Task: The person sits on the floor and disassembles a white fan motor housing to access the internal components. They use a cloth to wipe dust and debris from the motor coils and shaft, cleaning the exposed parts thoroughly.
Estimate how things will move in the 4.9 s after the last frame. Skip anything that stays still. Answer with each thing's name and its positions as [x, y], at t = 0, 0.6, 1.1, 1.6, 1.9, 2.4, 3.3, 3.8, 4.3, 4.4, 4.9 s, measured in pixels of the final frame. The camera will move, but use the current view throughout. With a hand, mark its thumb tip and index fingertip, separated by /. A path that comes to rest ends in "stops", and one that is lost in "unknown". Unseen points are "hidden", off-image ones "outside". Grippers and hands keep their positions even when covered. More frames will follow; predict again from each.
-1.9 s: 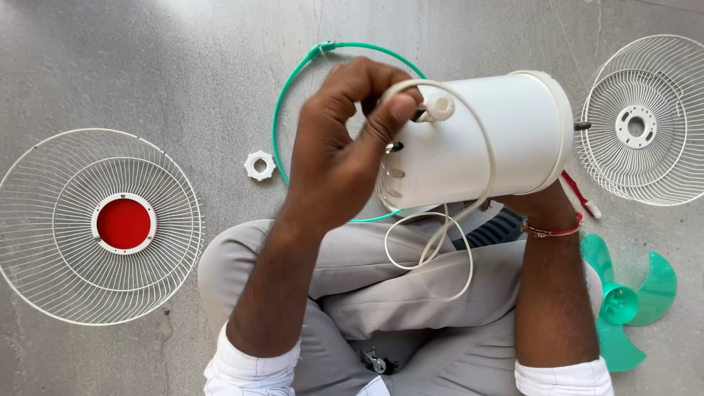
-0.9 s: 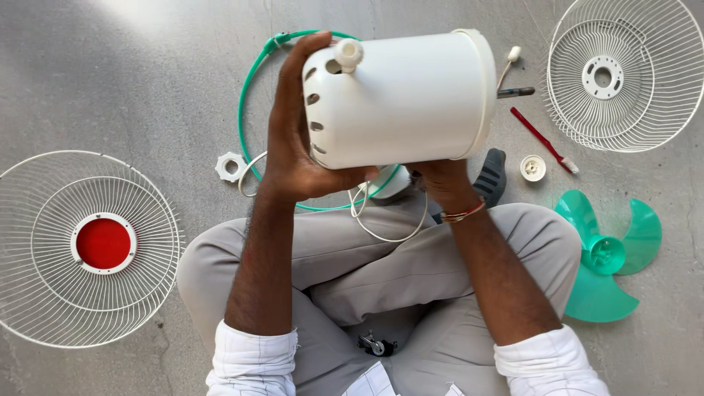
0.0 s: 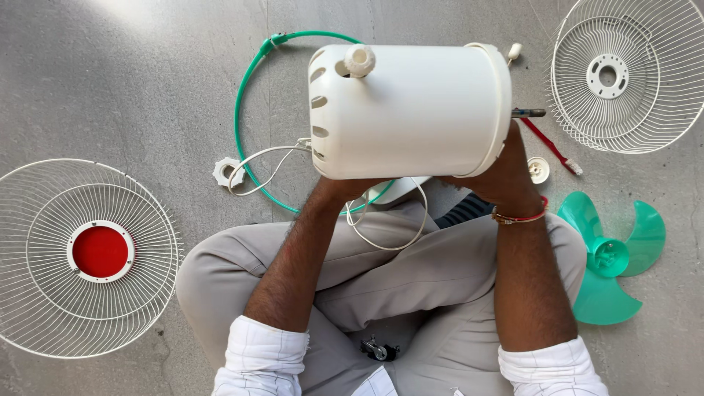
white plastic motor cover: [405, 112] [408, 116] [388, 118] [366, 104] [366, 102] [380, 66] [369, 103] [394, 130] [321, 133] [328, 136] [370, 138]
fan motor assembly with shaft: [500, 112] [505, 118] [487, 132] [446, 149] [430, 139] [416, 115] [414, 130] [421, 131] [407, 134] [414, 132] [448, 120]
left hand: [408, 166]/[396, 124] [401, 162]/[390, 127] [374, 163]/[366, 133] [365, 165]/[355, 130] [382, 176]/[339, 146] [422, 182]/[493, 51] [426, 176]/[486, 74] [431, 179]/[453, 76] [354, 178]/[335, 135] [356, 176]/[337, 132] [380, 190]/[360, 139]
right hand: [429, 153]/[438, 124] [423, 163]/[434, 125] [411, 175]/[425, 129] [411, 167]/[433, 115] [418, 159]/[422, 118] [364, 158]/[382, 125] [364, 159]/[371, 141] [369, 166]/[375, 144] [372, 164]/[377, 133] [374, 167]/[381, 134] [395, 158]/[394, 118]

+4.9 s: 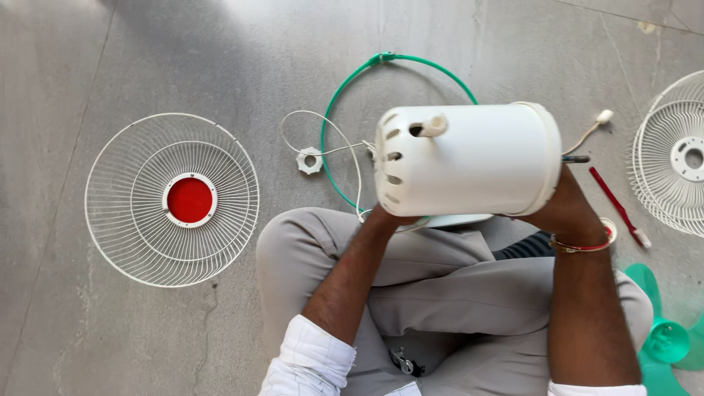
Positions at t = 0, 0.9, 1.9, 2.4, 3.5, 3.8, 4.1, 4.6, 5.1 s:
white plastic motor cover: [464, 161] [454, 173] [460, 153] [467, 142] [478, 131] [488, 107] [478, 124] [495, 119] [503, 105]
fan motor assembly with shaft: [550, 160] [549, 164] [542, 176] [537, 174] [519, 176] [522, 159] [522, 169] [524, 170] [518, 170]
left hand: [459, 211]/[450, 160] [462, 227]/[451, 165] [425, 222]/[411, 139] [408, 212]/[383, 94] [395, 196]/[384, 70] [407, 190]/[389, 57] [393, 201]/[379, 68] [398, 206]/[388, 76] [409, 187]/[400, 66]
right hand: [487, 183]/[498, 145] [461, 184]/[473, 146] [475, 197]/[490, 163] [476, 200]/[490, 172] [477, 192]/[491, 183] [464, 206]/[483, 164] [463, 222]/[521, 112] [520, 165]/[517, 121] [531, 172]/[514, 128]

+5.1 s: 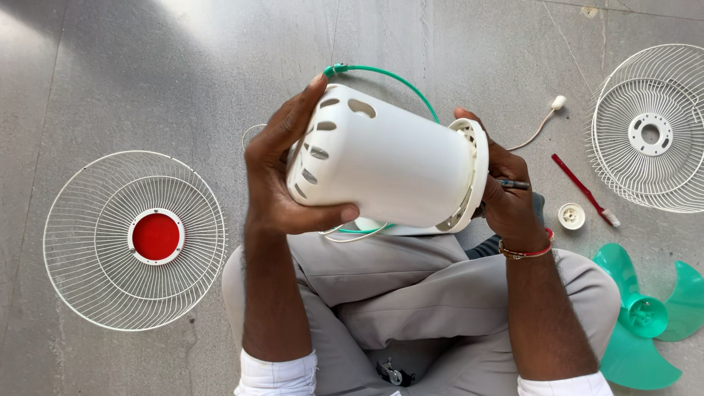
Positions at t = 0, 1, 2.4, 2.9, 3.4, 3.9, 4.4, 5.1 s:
white plastic motor cover: [376, 157] [294, 114] [284, 132] stops
fan motor assembly with shaft: [468, 176] [423, 170] [420, 173] [420, 166] [441, 135] [455, 134] stops
gray-brown cleaning cloth: hidden [438, 225] [489, 204] [450, 222] [477, 195] [467, 213] hidden hidden
left hand: [352, 213]/[321, 92] [266, 113]/[253, 107] [315, 136]/[362, 111] [370, 222]/[371, 174] [427, 184]/[419, 161] [364, 160]/[381, 103] [375, 131]/[374, 117] [355, 143]/[361, 127]
right hand: [479, 179]/[460, 133] [492, 150]/[456, 117] [496, 222]/[472, 171] [455, 229]/[457, 153] [507, 163]/[500, 123] [439, 208]/[456, 193] [395, 179]/[413, 149] [394, 184]/[407, 155]

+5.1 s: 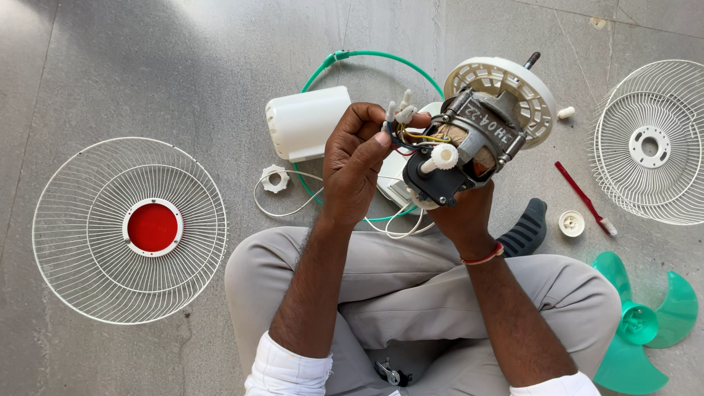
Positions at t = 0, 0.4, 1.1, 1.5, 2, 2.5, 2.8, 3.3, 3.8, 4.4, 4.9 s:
gray-brown cleaning cloth: hidden [491, 217] [517, 206] [543, 195] [536, 157] [502, 193] [494, 174] [496, 173] [521, 162] [458, 214] [518, 180]
left hand: [380, 137]/[386, 122] [408, 164]/[401, 112] [454, 229]/[414, 110] [452, 238]/[416, 112] [463, 206]/[448, 131] [459, 201]/[446, 133] [445, 198]/[442, 129] [443, 199]/[440, 130] [444, 199]/[455, 156] [458, 206]/[458, 137] [451, 182]/[460, 163]
right hand: [409, 181]/[425, 153] [487, 180]/[496, 167] [448, 201]/[449, 182] [525, 189]/[543, 179] [524, 151]/[532, 139] [528, 184]/[524, 178] [505, 168]/[526, 147] [501, 174]/[517, 156] [532, 165]/[557, 149] [466, 177]/[458, 164] [511, 138]/[520, 125]

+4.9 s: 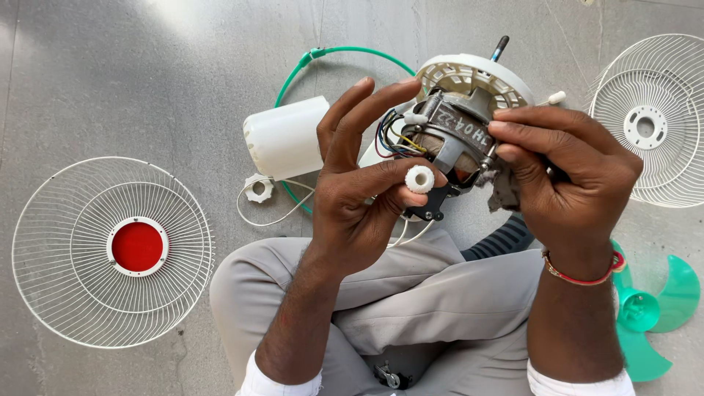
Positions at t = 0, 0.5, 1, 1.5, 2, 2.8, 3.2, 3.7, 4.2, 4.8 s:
fan motor assembly with shaft: [453, 130] [448, 149] [445, 141] [429, 137] [436, 134] [437, 140] [436, 136] [436, 138] [438, 139] [444, 145]
gray-brown cleaning cloth: [506, 189] [494, 197] [474, 238] [486, 192] [471, 209] [444, 217] [440, 218] [437, 216] [432, 218] [477, 228]
left hand: [432, 202]/[442, 176] [414, 236]/[402, 170] [400, 221]/[356, 147] [411, 226]/[370, 134] [406, 226]/[398, 187] [411, 227]/[393, 213] [420, 224]/[387, 200] [422, 229]/[383, 190] [407, 205]/[385, 158] [421, 200]/[397, 159]
right hand: [496, 144]/[506, 129] [476, 179]/[485, 162] [479, 228]/[467, 213] [482, 175]/[478, 166] [450, 187]/[452, 180] [414, 185]/[417, 151] [416, 182]/[420, 150] [419, 186]/[421, 155] [417, 191]/[420, 167] [465, 202]/[477, 182]

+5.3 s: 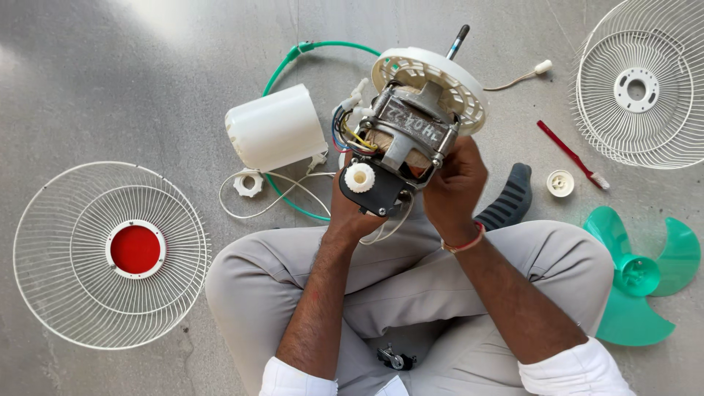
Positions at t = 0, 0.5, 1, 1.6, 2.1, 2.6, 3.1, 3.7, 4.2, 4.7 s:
fan motor assembly with shaft: [407, 128] [405, 119] [390, 132] [388, 132] [389, 136] [390, 131] [388, 131] stops
gray-brown cleaning cloth: [442, 171] [444, 157] [407, 151] [527, 121] [472, 138] [511, 141] [475, 153] [503, 133] [434, 142] [465, 110]
left hand: [398, 192]/[380, 156] [326, 179]/[303, 123] [392, 170]/[349, 93] [407, 173]/[355, 96] [404, 173]/[357, 98] [407, 175]/[363, 102] [406, 173]/[363, 102] [404, 173]/[360, 102] [405, 174]/[360, 101] [403, 175]/[358, 106]
right hand: [417, 156]/[434, 148] [458, 135]/[470, 122] [403, 165]/[418, 131] [565, 88]/[572, 81] [494, 123]/[489, 109] [455, 142]/[476, 117] [431, 126]/[443, 114] [447, 114]/[480, 86] [463, 139]/[425, 114] [483, 98]/[482, 84]

